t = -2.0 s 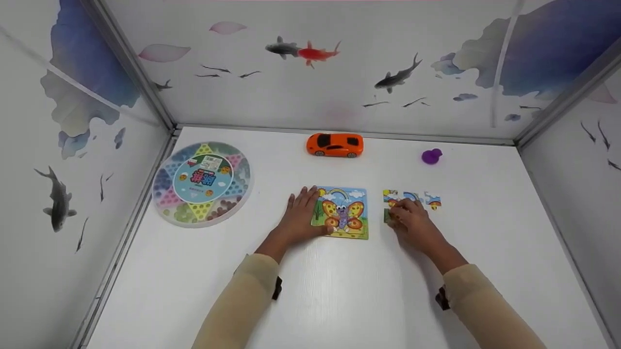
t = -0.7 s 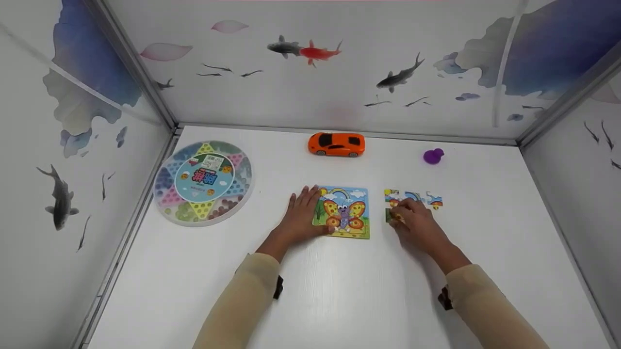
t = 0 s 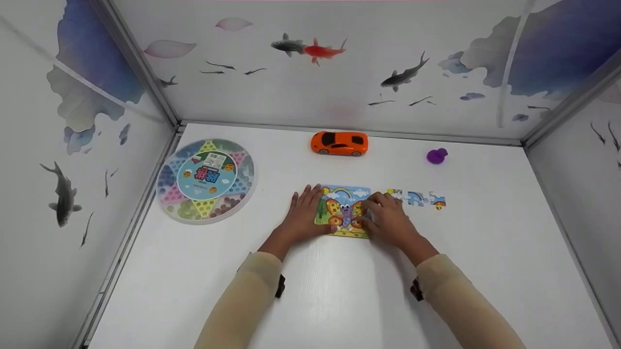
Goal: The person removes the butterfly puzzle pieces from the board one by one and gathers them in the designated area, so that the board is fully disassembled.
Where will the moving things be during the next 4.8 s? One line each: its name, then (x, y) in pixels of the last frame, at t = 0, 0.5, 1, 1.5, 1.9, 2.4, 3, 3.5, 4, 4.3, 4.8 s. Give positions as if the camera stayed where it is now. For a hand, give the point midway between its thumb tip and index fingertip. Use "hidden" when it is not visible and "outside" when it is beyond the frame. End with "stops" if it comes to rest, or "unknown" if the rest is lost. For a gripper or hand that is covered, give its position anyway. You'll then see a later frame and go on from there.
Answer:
right hand: (363, 214) (350, 212) (345, 211) (343, 212) (343, 212) (344, 211) (344, 212) (345, 211) (340, 212) (343, 215) (349, 216)

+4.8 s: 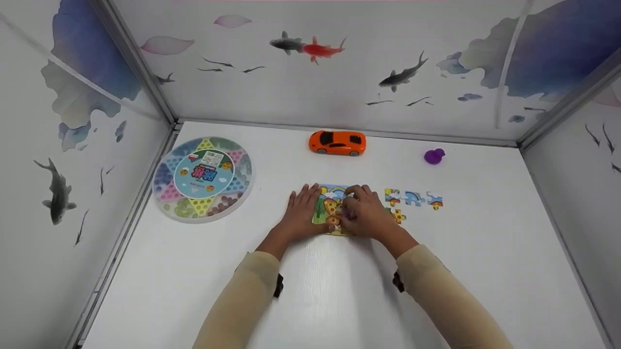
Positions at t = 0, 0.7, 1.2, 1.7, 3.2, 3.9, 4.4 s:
purple butterfly face puzzle piece: (348, 213) (372, 211) (400, 213) (416, 217) hidden (413, 218) (413, 218)
right hand: (346, 215) (372, 217) (399, 219) (417, 221) (378, 209) (356, 211) (356, 211)

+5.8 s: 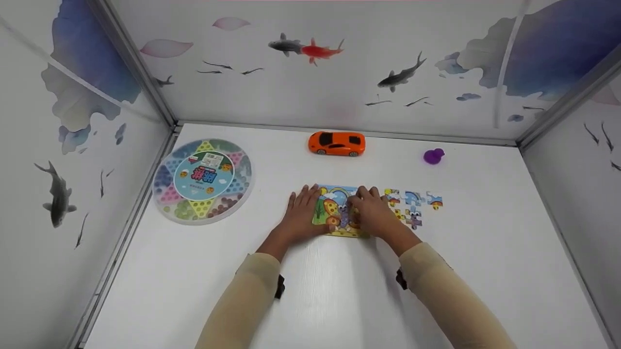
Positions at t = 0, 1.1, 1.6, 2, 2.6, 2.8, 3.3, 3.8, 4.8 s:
yellow wing puzzle piece: (354, 210) (372, 207) (391, 210) (413, 214) (435, 219) stops
right hand: (354, 212) (373, 207) (393, 211) (415, 214) (435, 222) (435, 221) (435, 221) (436, 222) (384, 216)

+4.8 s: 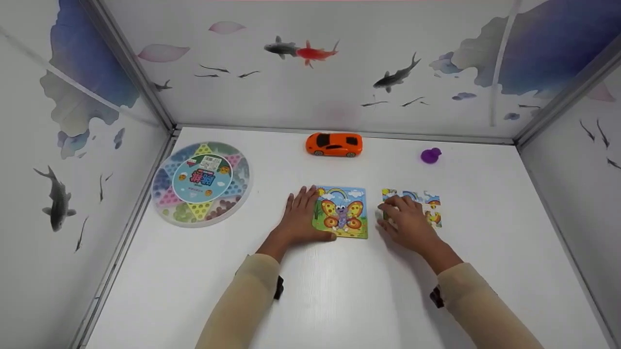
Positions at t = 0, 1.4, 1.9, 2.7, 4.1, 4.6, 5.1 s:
green corner puzzle piece: (323, 226) (323, 226) (323, 226) (319, 226) (344, 220) (370, 231) (389, 240)
right hand: (382, 216) (324, 224) (325, 221) (325, 220) (349, 227) (373, 237) (391, 245)

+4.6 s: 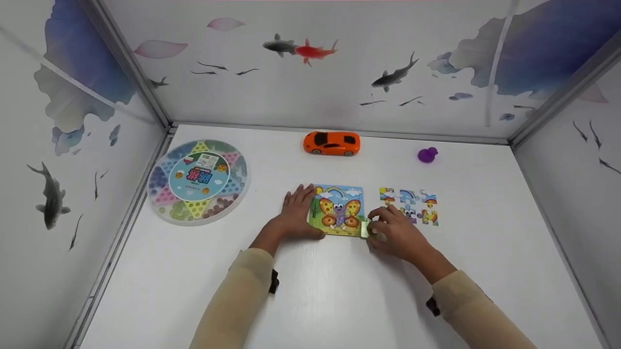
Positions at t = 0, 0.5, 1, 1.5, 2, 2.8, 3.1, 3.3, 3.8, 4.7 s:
green corner puzzle piece: (368, 230) (387, 238) stops
right hand: (371, 236) (389, 243) (390, 246) (389, 244) (371, 231) (341, 221) stops

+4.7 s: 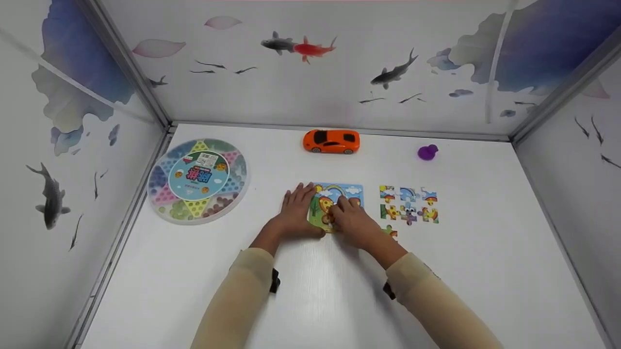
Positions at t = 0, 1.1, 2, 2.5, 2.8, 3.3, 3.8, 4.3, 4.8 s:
orange and purple puzzle piece: (331, 220) (338, 217) (379, 219) (404, 229) (410, 235) stops
right hand: (336, 219) (345, 221) (384, 225) (409, 236) (415, 242) (413, 242) (412, 242) (395, 234) (363, 224)

